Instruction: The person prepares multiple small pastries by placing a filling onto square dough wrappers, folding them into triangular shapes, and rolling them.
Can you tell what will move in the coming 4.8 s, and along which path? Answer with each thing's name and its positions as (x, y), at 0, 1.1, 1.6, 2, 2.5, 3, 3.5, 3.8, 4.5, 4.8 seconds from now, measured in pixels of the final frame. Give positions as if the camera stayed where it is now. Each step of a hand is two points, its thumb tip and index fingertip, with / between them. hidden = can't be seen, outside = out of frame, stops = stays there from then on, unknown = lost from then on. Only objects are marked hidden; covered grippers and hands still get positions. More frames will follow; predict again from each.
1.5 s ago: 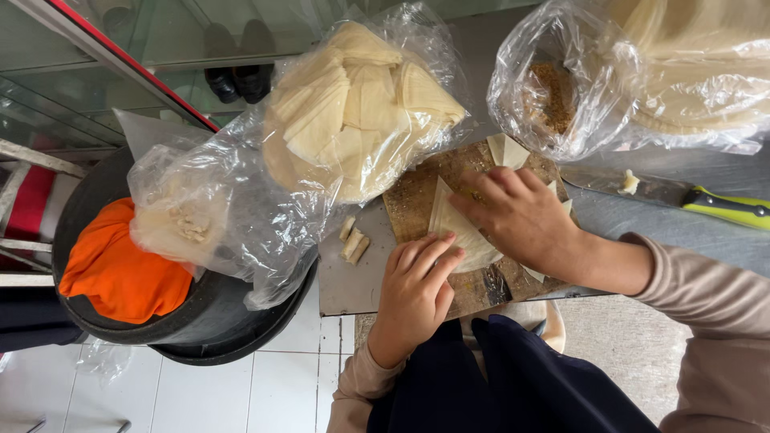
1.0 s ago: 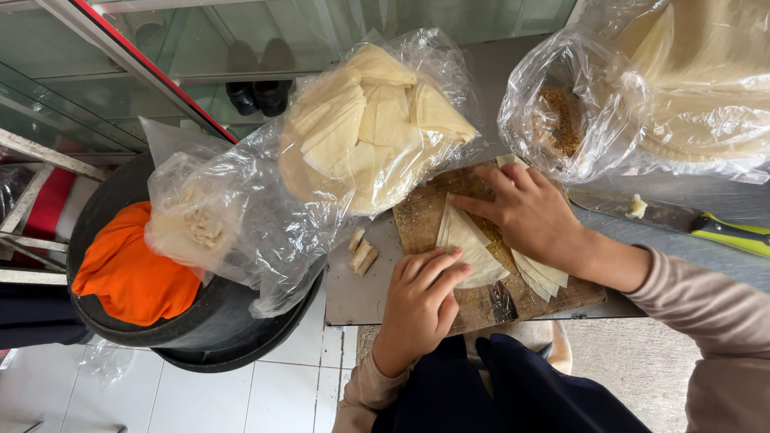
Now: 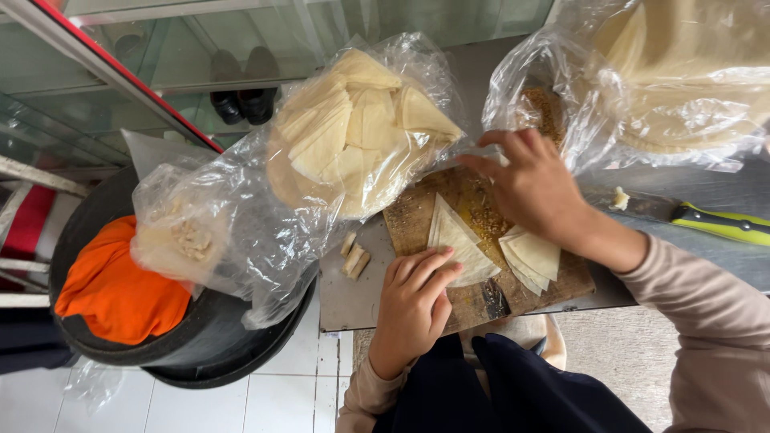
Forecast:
pinch of brown filling: hidden hidden (552, 131) (465, 237) (451, 251) stops
left hand: (442, 290)/(456, 269) (437, 283)/(442, 267) (444, 275)/(425, 271) (445, 276)/(428, 273) (444, 278)/(432, 275) stops
right hand: (486, 173)/(459, 157) (565, 122)/(565, 129) (554, 129)/(558, 125) (469, 235)/(465, 234) (499, 256)/(453, 245) (478, 247)/(472, 239) (499, 246)/(465, 236) (504, 250)/(468, 237) (490, 275)/(478, 238) (488, 270)/(473, 235)

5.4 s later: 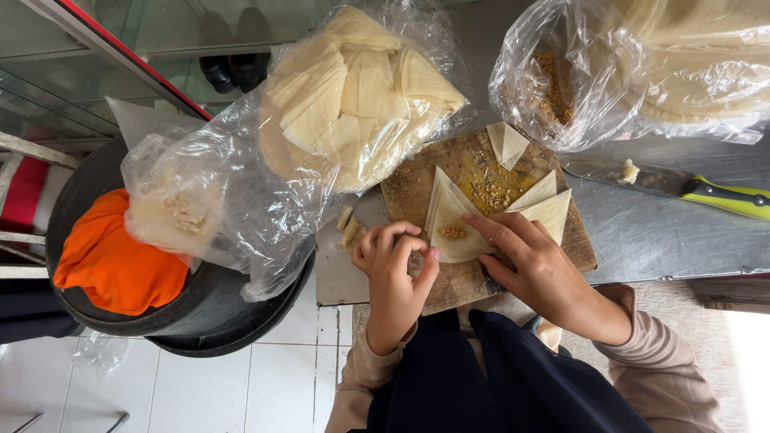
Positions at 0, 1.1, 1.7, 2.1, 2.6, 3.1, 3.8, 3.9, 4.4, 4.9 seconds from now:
left hand: (438, 253)/(425, 256) (448, 258)/(430, 251) (440, 255)/(428, 255) (454, 266)/(443, 255) (452, 266)/(444, 252) (450, 260)/(442, 256) (450, 260)/(441, 256) (449, 258)/(441, 254) (448, 260)/(442, 256) (446, 247)/(443, 239)
right hand: (484, 260)/(468, 216) (475, 254)/(469, 219) (474, 251)/(452, 220) (480, 268)/(453, 237) (473, 268)/(453, 240) (496, 255)/(493, 220) (475, 275)/(454, 247) (473, 273)/(454, 245) (469, 265)/(458, 240) (470, 246)/(470, 232)

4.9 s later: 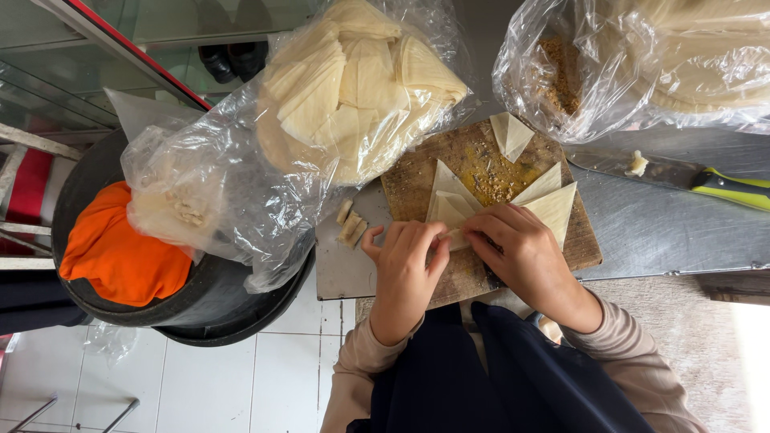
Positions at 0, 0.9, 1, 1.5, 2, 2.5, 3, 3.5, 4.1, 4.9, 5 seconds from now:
triangular dough wrapper: (454, 220) (452, 222) (452, 220) (448, 214) (447, 211) (444, 206) (443, 201) (438, 194) (435, 189) (436, 173) (436, 181)
left hand: (446, 240)/(443, 232) (448, 238)/(445, 232) (446, 237)/(444, 231) (447, 241)/(442, 233) (451, 235)/(445, 229) (448, 226)/(442, 219) (444, 217)/(439, 210) (435, 213)/(434, 205) (427, 201)/(430, 192) (438, 195)/(434, 182) (440, 196)/(433, 180)
right hand: (471, 238)/(471, 224) (469, 239)/(468, 223) (467, 233)/(469, 220) (460, 231)/(457, 212) (457, 221)/(451, 198) (455, 223)/(446, 193) (451, 217)/(444, 187) (447, 208)/(438, 178) (446, 198)/(434, 172) (445, 188)/(439, 159) (448, 183)/(442, 155)

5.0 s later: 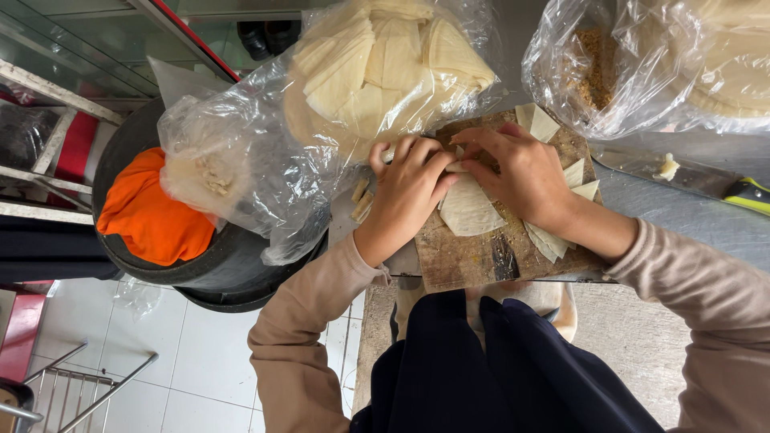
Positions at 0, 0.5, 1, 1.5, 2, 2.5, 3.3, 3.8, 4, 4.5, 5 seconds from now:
triangular dough wrapper: (454, 165) (420, 172) (370, 184) (391, 198) stops
triangular dough wrapper: (469, 209) (469, 209) (433, 192) (464, 182) (487, 178) (477, 198) (473, 193) (470, 194) (470, 198) (466, 209) (466, 209)
left hand: (456, 179)/(451, 162) (412, 182)/(405, 167) (367, 196)/(353, 188) (464, 226)/(448, 202) (485, 196)/(481, 185) (454, 225)/(455, 206) (464, 223)/(475, 210) (456, 220)/(475, 202) (463, 220)/(478, 202) (464, 216)/(450, 190) (453, 216)/(454, 209)
right hand: (466, 166)/(461, 137) (496, 133)/(485, 128) (463, 185)/(450, 176) (492, 149)/(484, 136) (598, 70)/(593, 69) (585, 97)/(610, 90) (626, 55)/(625, 67) (603, 71)/(601, 65) (604, 83)/(605, 80) (595, 82)/(595, 79) (590, 62)/(596, 63)

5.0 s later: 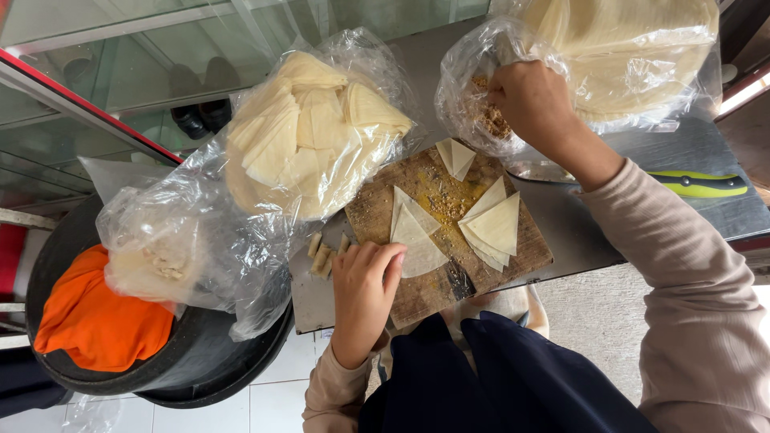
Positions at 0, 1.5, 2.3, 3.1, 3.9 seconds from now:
pinch of brown filling: (491, 91) (457, 176) (406, 252) (404, 250) (398, 254)
left hand: (402, 255)/(401, 249) (394, 272)/(390, 259) (395, 273)/(387, 260) (402, 271)/(381, 252) (399, 265)/(383, 257)
right hand: (489, 96)/(493, 96) (464, 167)/(457, 169) (423, 238)/(421, 235) (422, 239)/(412, 236) (411, 251)/(418, 245)

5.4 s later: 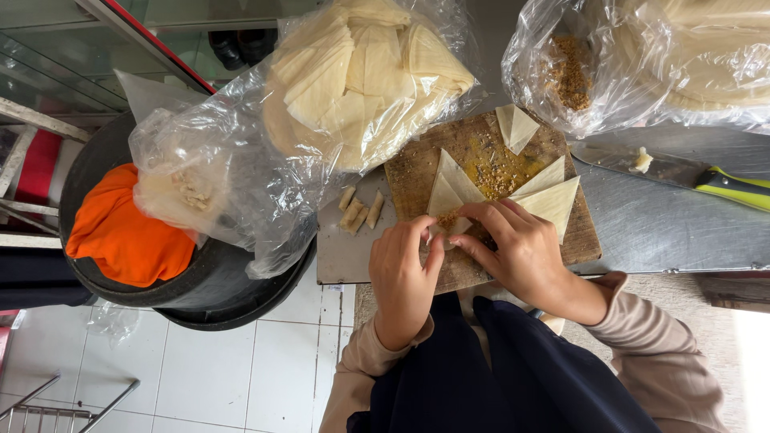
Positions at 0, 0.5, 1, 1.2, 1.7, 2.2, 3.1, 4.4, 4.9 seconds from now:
left hand: (440, 235)/(432, 220) (438, 238)/(434, 217) (444, 241)/(436, 231) (443, 245)/(438, 238) (453, 260)/(444, 243) (444, 233)/(437, 230) (439, 212)/(434, 210) (446, 224)/(438, 214) (448, 225)/(440, 214)
right hand: (455, 239)/(468, 212) (458, 232)/(461, 214) (458, 244)/(455, 227) (463, 243)/(461, 230) (472, 257)/(463, 230) (468, 248)/(461, 231) (457, 209)/(462, 200) (454, 217)/(450, 203) (463, 214)/(452, 204)

